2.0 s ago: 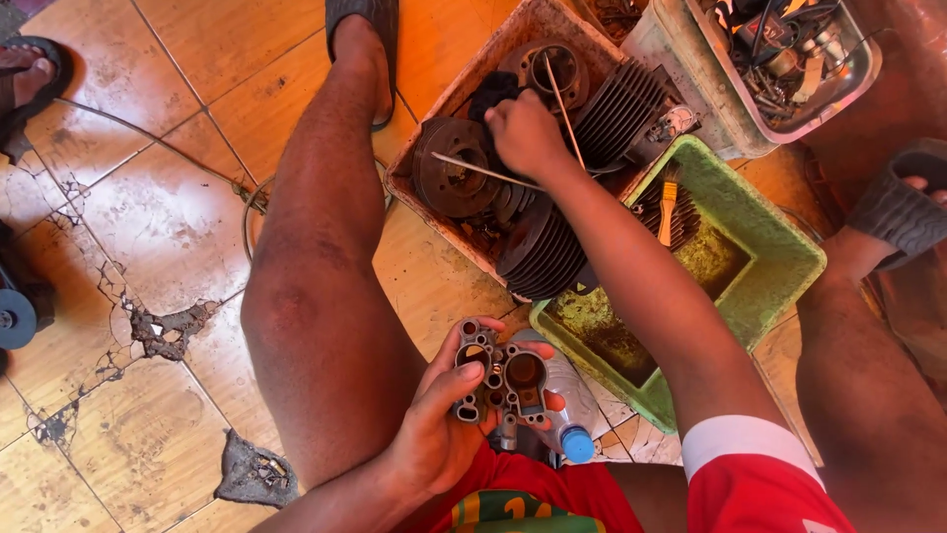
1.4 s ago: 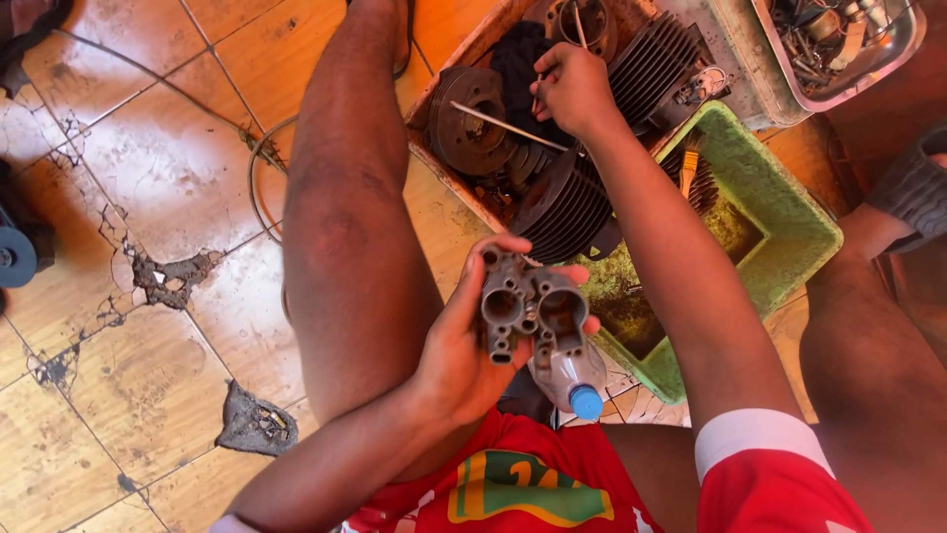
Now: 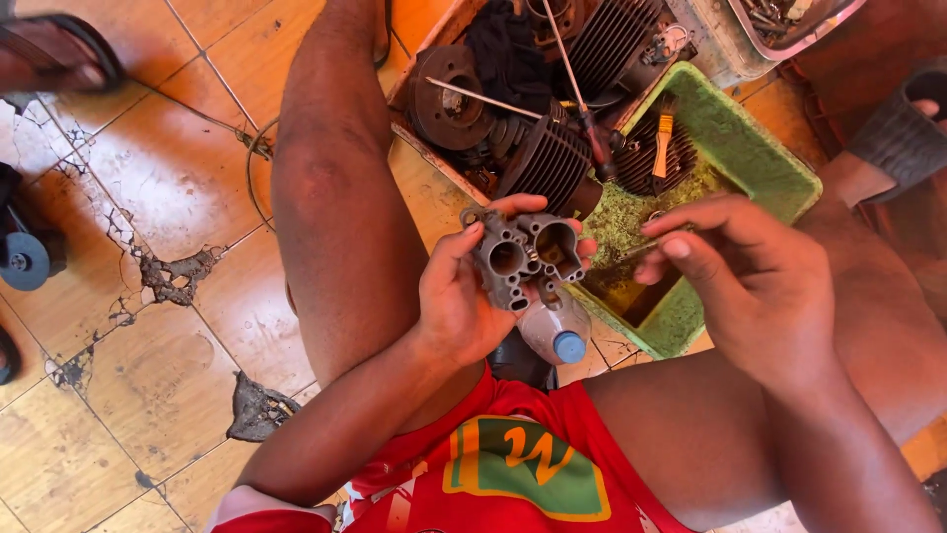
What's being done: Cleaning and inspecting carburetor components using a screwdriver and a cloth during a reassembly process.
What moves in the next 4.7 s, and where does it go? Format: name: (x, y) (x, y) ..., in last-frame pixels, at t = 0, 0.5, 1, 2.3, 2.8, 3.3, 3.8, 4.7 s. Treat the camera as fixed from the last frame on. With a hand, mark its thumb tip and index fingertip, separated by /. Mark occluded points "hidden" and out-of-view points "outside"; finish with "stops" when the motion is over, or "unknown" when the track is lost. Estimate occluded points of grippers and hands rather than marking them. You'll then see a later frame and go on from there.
grey metal carburetor body: (527, 256) (536, 263) (531, 263) (493, 247) (496, 246) (485, 249) (488, 252) (497, 247)
long screwdriver with black and red handle: (582, 107) (582, 107) (582, 107) (575, 102) (597, 82) (701, 320) (707, 359) (753, 323)
small brass carburetor jet: (658, 241) (566, 282) (544, 269) hidden hidden hidden hidden hidden
left hand: (478, 226)/(537, 200) (498, 234)/(550, 212) (497, 234)/(553, 218) (453, 214)/(509, 208) (459, 213)/(516, 201) (450, 203)/(498, 211) (457, 211)/(494, 217) (471, 206)/(494, 216)
right hand: (669, 245)/(659, 227) (566, 303)/(566, 267) (557, 301)/(551, 280) (583, 123)/(605, 133) (610, 109)/(619, 122) (824, 369)/(814, 394) (839, 424)/(818, 420) (901, 375)/(873, 348)

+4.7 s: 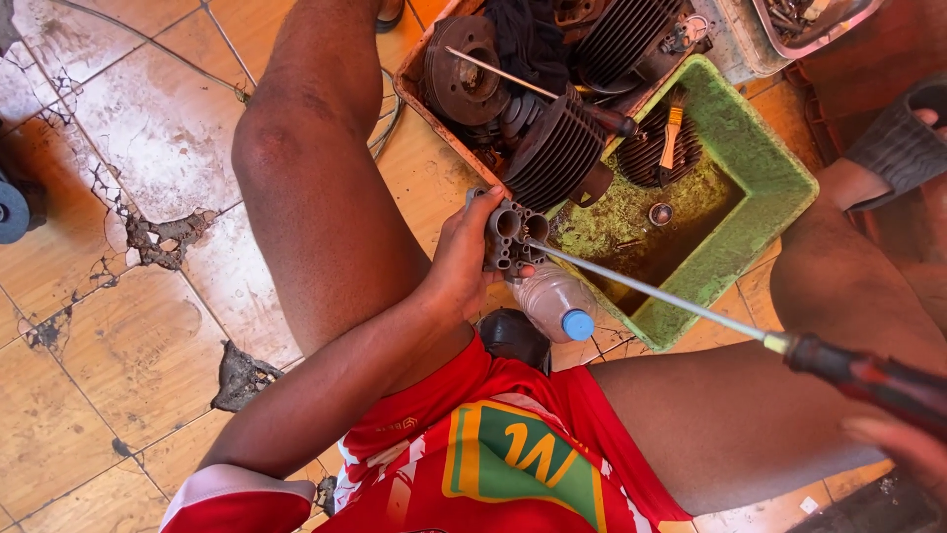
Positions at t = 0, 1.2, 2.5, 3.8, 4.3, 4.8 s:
long screwdriver with black and red handle: (755, 335) (646, 272) (644, 275) (647, 284) (641, 296) (646, 299)
left hand: (493, 192)/(515, 205) (509, 205)/(529, 226) (510, 204)/(532, 232) (507, 202)/(524, 226) (508, 203)/(522, 226) (509, 206)/(530, 228)
right hand: (897, 395)/(871, 367) (659, 240)/(713, 233) (711, 269)/(721, 211) (686, 284)/(735, 251) (681, 311)/(691, 245) (671, 302)/(705, 247)

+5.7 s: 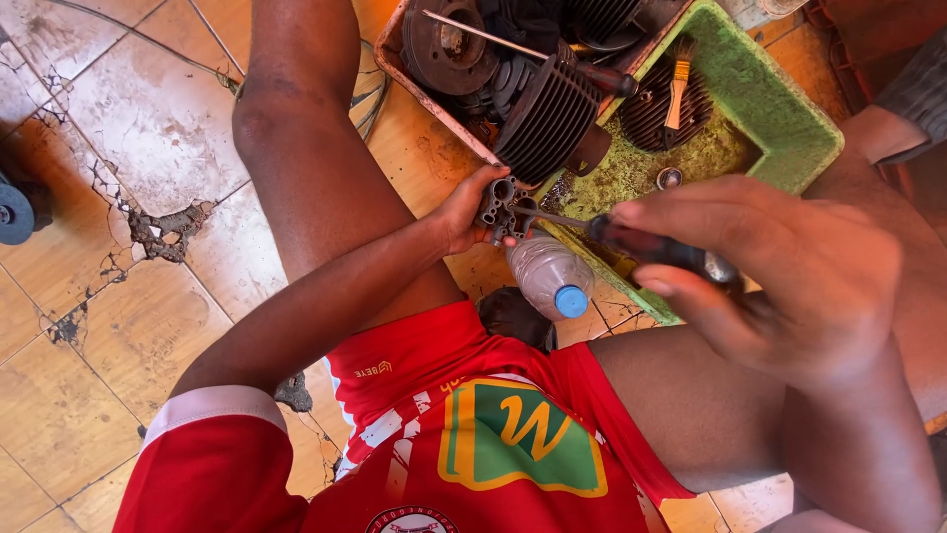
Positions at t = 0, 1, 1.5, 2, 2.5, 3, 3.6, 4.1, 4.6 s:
long screwdriver with black and red handle: (614, 232) (610, 217) (625, 244) (618, 234) (599, 239) (610, 213) (607, 214) (621, 206) (613, 221)
left hand: (502, 170)/(522, 194) (499, 165)/(524, 190) (501, 164)/(521, 190) (497, 167)/(517, 192) (493, 163)/(509, 184) (487, 158)/(512, 181) (486, 156)/(513, 179) (488, 159)/(507, 179) (487, 160)/(506, 183)
right hand: (641, 252)/(656, 195) (622, 255)/(670, 188) (663, 286)/(678, 245) (652, 260)/(673, 239) (623, 296)/(645, 245) (643, 233)/(683, 174) (663, 265)/(648, 178) (644, 229)/(687, 191) (673, 281)/(650, 237)

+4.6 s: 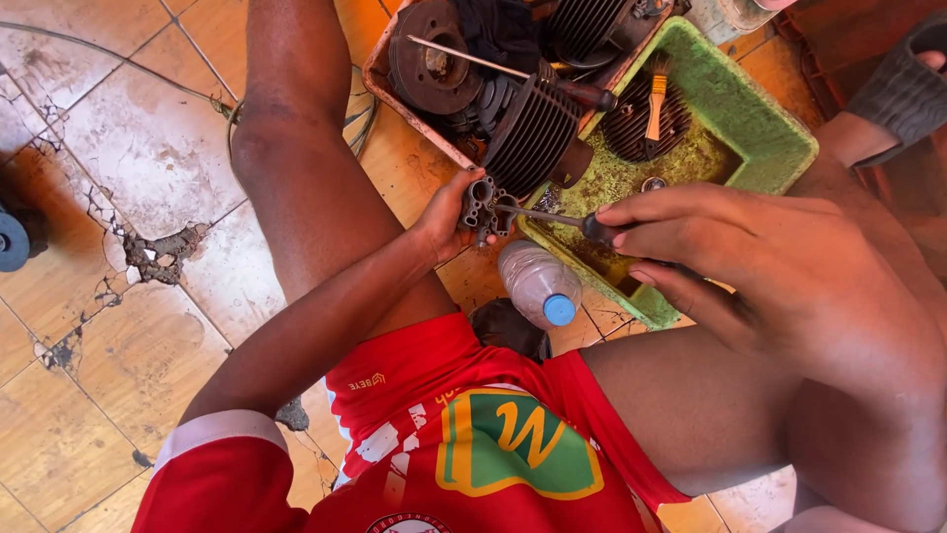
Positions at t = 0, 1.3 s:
grey metal carburetor body: (487, 209) (457, 182)
long screwdriver with black and red handle: (596, 227) (620, 306)
left hand: (477, 170)/(496, 192) (442, 148)/(460, 150)
right hand: (655, 282)/(632, 240) (681, 368)/(681, 331)

